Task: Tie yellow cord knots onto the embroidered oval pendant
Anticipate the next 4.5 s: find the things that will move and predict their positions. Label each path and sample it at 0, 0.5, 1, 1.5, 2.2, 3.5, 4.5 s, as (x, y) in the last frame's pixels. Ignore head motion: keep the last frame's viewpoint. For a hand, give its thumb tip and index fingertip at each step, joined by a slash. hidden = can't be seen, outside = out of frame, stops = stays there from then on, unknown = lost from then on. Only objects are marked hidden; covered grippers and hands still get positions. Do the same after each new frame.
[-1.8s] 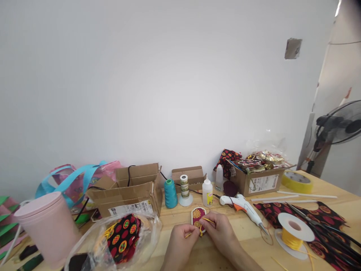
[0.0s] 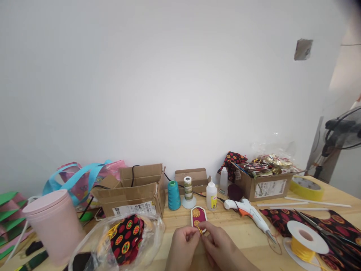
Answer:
left hand: (201, 231)/(206, 236) (200, 229)/(204, 236) (203, 231)/(208, 233) (203, 231)/(206, 229) (201, 231)/(200, 226) stops
right hand: (203, 235)/(196, 232) (203, 236)/(197, 232) (206, 233)/(201, 236) (206, 232)/(202, 234) (203, 230)/(201, 243) (205, 232)/(201, 232) (206, 241)/(206, 237)

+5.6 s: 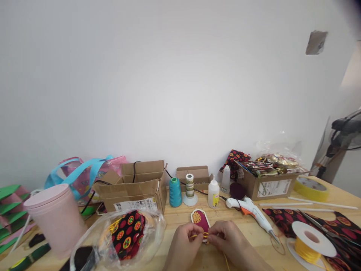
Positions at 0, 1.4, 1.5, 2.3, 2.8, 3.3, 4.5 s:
right hand: (210, 235)/(206, 242) (212, 226)/(210, 234) (212, 225)/(211, 232) (212, 233)/(206, 237) (210, 229)/(205, 233) (210, 230)/(206, 234) (209, 229)/(205, 237)

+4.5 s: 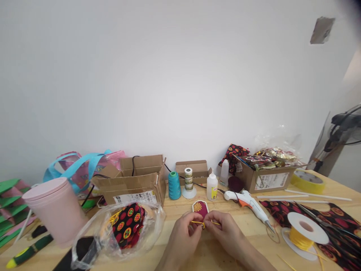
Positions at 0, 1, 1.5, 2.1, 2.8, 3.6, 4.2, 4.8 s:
embroidered maroon oval pendant: (201, 212) (198, 216) stops
left hand: (200, 224)/(205, 221) (196, 225)/(206, 226) (202, 225)/(204, 226) (202, 225)/(204, 227) (204, 225)/(205, 229) (207, 226)/(205, 228) (205, 224)/(203, 227) (206, 228)/(206, 229)

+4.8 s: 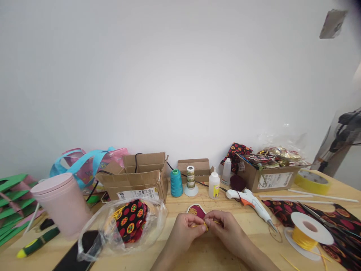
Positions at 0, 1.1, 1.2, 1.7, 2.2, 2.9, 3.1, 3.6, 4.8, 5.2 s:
right hand: (206, 220)/(202, 225) (205, 222)/(206, 234) (206, 222)/(209, 237) (208, 221)/(214, 236) (207, 218)/(205, 226) (207, 219)/(207, 225) (211, 214)/(208, 223) (205, 221)/(200, 219) (210, 222)/(208, 227) (211, 223)/(208, 229)

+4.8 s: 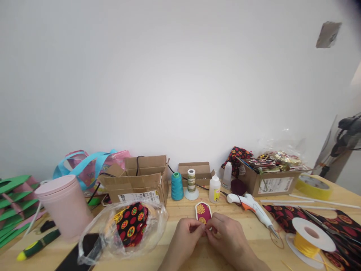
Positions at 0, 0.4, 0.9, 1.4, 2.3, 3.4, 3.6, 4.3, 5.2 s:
left hand: (207, 223)/(209, 234) (206, 224)/(209, 235) (204, 225)/(203, 215) (203, 226)/(204, 214) (200, 224)/(202, 215) (209, 228)/(209, 231) (210, 229)/(210, 230) (207, 228)/(207, 229) (204, 224)/(206, 236)
right hand: (211, 227)/(208, 232) (211, 227)/(209, 233) (211, 227)/(207, 232) (212, 228)/(204, 229) (240, 205)/(246, 227) (212, 224)/(207, 227) (211, 222)/(207, 225) (212, 222)/(208, 222) (210, 224)/(206, 230)

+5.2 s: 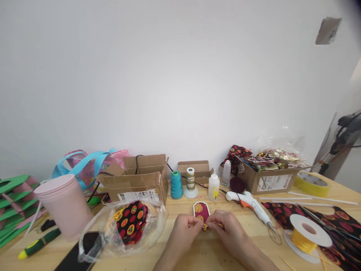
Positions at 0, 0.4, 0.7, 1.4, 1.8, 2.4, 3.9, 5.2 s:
left hand: (203, 221)/(205, 233) (202, 222)/(205, 228) (204, 229)/(208, 225) (204, 225)/(208, 235) (203, 226)/(206, 239) (204, 225)/(208, 232) (202, 228)/(205, 230) (206, 228)/(210, 231)

